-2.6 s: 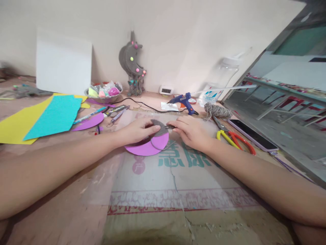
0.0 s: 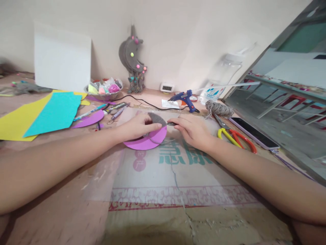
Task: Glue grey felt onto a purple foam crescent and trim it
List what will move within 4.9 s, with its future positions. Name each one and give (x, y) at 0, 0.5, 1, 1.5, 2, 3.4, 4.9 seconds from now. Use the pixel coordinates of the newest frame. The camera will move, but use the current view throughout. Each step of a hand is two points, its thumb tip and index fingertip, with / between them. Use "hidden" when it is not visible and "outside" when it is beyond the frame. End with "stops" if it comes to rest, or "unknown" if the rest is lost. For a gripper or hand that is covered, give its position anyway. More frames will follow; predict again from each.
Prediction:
small pink thread snips: (173, 124) (172, 125) (173, 125) (172, 125) (172, 126) (176, 125) (179, 128)
right hand: (175, 126)/(168, 122) (174, 127)/(168, 122) (174, 127)/(168, 122) (174, 126)/(168, 123) (174, 127)/(168, 122) (172, 129)/(169, 122) (220, 112)/(217, 103)

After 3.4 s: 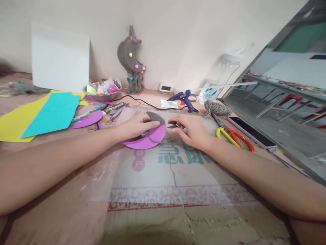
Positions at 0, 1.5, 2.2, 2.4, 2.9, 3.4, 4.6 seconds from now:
grey yarn skein: (217, 109) (215, 106) (210, 104) (209, 104) stops
right hand: (171, 129)/(168, 122) (219, 112)/(215, 102) (220, 101)/(221, 99) (216, 107)/(216, 105) (165, 128)/(164, 133) (166, 125)/(168, 133) (167, 124)/(169, 133)

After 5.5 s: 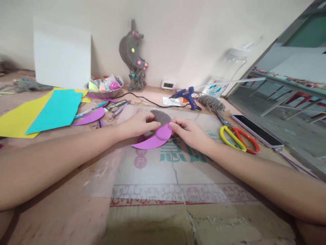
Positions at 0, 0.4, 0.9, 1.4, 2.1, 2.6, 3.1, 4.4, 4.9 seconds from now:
small pink thread snips: hidden hidden (177, 122) (179, 108) (170, 125) (172, 126) (171, 127) stops
right hand: (168, 124)/(170, 132) (168, 123)/(171, 132) (172, 123)/(169, 120) (181, 114)/(178, 113) (175, 128)/(165, 120) (174, 128)/(172, 123) (173, 129)/(170, 125) stops

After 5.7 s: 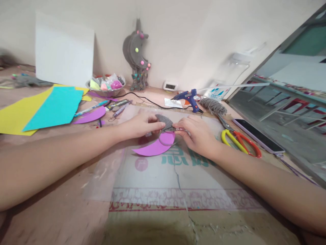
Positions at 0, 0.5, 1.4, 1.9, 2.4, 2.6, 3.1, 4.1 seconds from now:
small pink thread snips: (174, 129) (174, 129) (173, 130) (174, 129) (175, 129) (176, 126) (179, 123) (188, 127)
left hand: (166, 125)/(158, 134) (166, 125)/(157, 134) (166, 126)/(158, 134) (166, 125)/(158, 134) (167, 126)/(159, 134) (167, 121)/(161, 131) (160, 113)/(155, 123) (167, 128)/(160, 132)
right hand: (176, 131)/(174, 128) (176, 131)/(174, 128) (177, 131)/(173, 129) (176, 132)/(174, 128) (176, 133)/(174, 126) (175, 131)/(174, 123) (176, 127)/(174, 119) (175, 125)/(178, 133)

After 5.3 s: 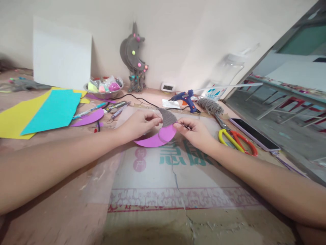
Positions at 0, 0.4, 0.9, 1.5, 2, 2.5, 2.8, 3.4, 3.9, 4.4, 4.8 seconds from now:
purple foam crescent partly covered in grey: (164, 133) (163, 135) (163, 137) (162, 139) (161, 139) stops
small pink thread snips: (186, 127) (186, 127) (185, 128) (176, 125) (172, 128) stops
left hand: (162, 120)/(160, 126) (165, 122)/(160, 130) (164, 123)/(158, 131) (162, 119)/(155, 131) (162, 119)/(155, 130) (163, 120)/(155, 131) (163, 120)/(158, 130) (163, 121)/(158, 130) stops
right hand: (173, 124)/(177, 131) (173, 125)/(176, 132) (172, 127)/(175, 133) (175, 129)/(171, 123) (173, 130)/(170, 126) (173, 131)/(171, 127) (173, 131)/(171, 127) (173, 132)/(171, 128) (172, 132)/(171, 128) (173, 132)/(172, 127) (171, 133)/(172, 130)

